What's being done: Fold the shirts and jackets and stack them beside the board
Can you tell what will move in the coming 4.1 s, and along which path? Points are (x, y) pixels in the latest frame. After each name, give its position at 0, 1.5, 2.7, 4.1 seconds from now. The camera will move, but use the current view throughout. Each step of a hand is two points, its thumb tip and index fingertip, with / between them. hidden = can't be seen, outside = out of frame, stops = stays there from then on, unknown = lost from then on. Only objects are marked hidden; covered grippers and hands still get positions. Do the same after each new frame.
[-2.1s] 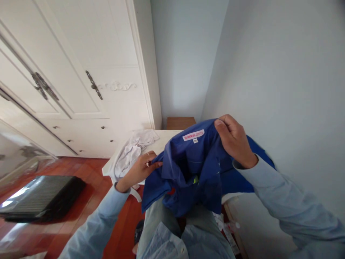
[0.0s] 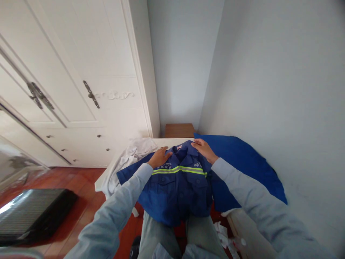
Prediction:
left hand: (171, 153)/(170, 149) (153, 149)/(153, 147) (167, 146)/(167, 147) (159, 144)/(158, 147)
right hand: (191, 144)/(192, 142) (181, 155)/(186, 155) (191, 147)/(188, 143) (193, 144)/(189, 146)

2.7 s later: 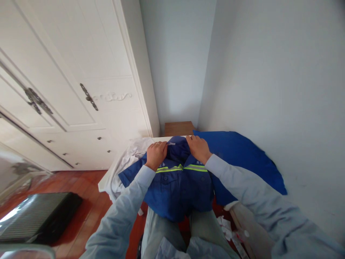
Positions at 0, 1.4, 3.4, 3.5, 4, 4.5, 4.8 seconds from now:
blue work shirt with reflective stripe: (181, 183) (179, 185) (172, 174) (171, 173) (173, 174) stops
left hand: (167, 144)/(167, 145) (158, 143)/(158, 146) (122, 148)/(117, 144) (125, 143)/(122, 137) (156, 150)/(152, 145) (142, 147)/(142, 144) (131, 149)/(130, 152)
right hand: (191, 143)/(188, 140) (192, 140)/(189, 142) (216, 139)/(217, 138) (213, 136)/(214, 134) (179, 146)/(180, 141) stops

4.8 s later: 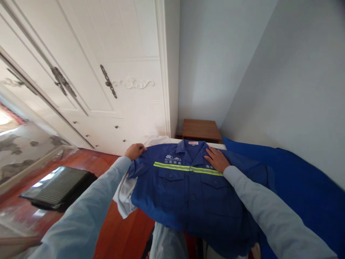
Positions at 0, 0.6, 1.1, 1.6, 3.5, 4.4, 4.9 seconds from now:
blue work shirt with reflective stripe: (191, 192) (191, 192) (189, 189) (191, 189) (192, 193) (193, 201) (195, 205)
left hand: (146, 148)/(145, 151) (139, 148)/(137, 143) (179, 183)/(180, 168) (177, 179)/(176, 166) stops
right hand: (205, 156)/(205, 149) (205, 156)/(206, 150) (207, 174)/(207, 162) (257, 175)/(258, 165) outside/(238, 249) outside outside

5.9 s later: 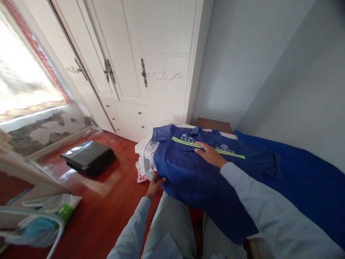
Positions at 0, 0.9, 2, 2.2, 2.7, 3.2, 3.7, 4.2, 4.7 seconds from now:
blue work shirt with reflective stripe: (197, 175) (197, 174) (203, 176) (203, 177) (199, 175) (197, 170) (198, 170) (203, 171) (200, 164)
left hand: (166, 178)/(164, 172) (152, 211)/(154, 210) (147, 193)/(142, 200) (147, 167)/(145, 173) (159, 131)/(155, 133) (165, 126)/(161, 126) (183, 138)/(187, 133) (166, 148)/(169, 144) (160, 144)/(163, 141)
right hand: (194, 149)/(192, 143) (188, 148)/(187, 142) (187, 150)/(188, 143) (186, 150)/(186, 142) (170, 146)/(171, 142) (172, 144)/(171, 140) (176, 149)/(174, 145) (186, 133)/(184, 131) (176, 129)/(176, 127)

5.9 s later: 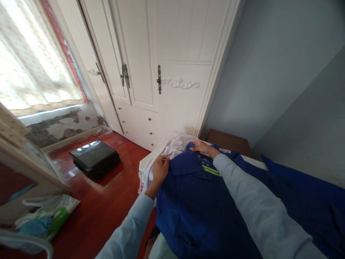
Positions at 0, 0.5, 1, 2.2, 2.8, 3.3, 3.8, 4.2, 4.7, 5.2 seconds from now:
blue work shirt with reflective stripe: (217, 201) (217, 202) (216, 202) (217, 210) (219, 215) (218, 215) (218, 208) (215, 205) (216, 208) (218, 212)
left hand: (168, 157)/(169, 160) (177, 166)/(174, 167) (176, 165)/(177, 166) (173, 166)/(174, 162) (168, 162)/(171, 161) (176, 169)/(180, 167) (174, 175)/(177, 171) stops
right hand: (188, 149)/(189, 142) (187, 151)/(182, 152) unknown

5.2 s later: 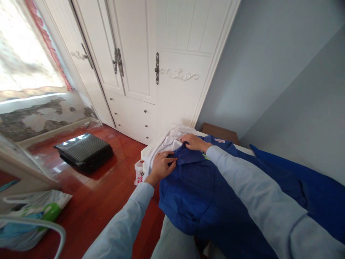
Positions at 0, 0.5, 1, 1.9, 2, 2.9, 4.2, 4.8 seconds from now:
blue work shirt with reflective stripe: (216, 191) (215, 191) (214, 190) (218, 195) (218, 194) (216, 193) (219, 191) (226, 190)
left hand: (174, 162)/(178, 160) (175, 165)/(177, 161) (176, 164)/(178, 160) (176, 163)/(177, 160) (176, 162)/(177, 159) (176, 157)/(176, 152) (253, 171)/(247, 160) (259, 177)/(254, 166)
right hand: (186, 144)/(181, 145) (184, 145)/(176, 146) (182, 146)/(173, 148) (184, 148)/(179, 148) (183, 148)/(178, 148) (184, 143)/(183, 144) (300, 181)/(301, 181) (284, 176)/(286, 173)

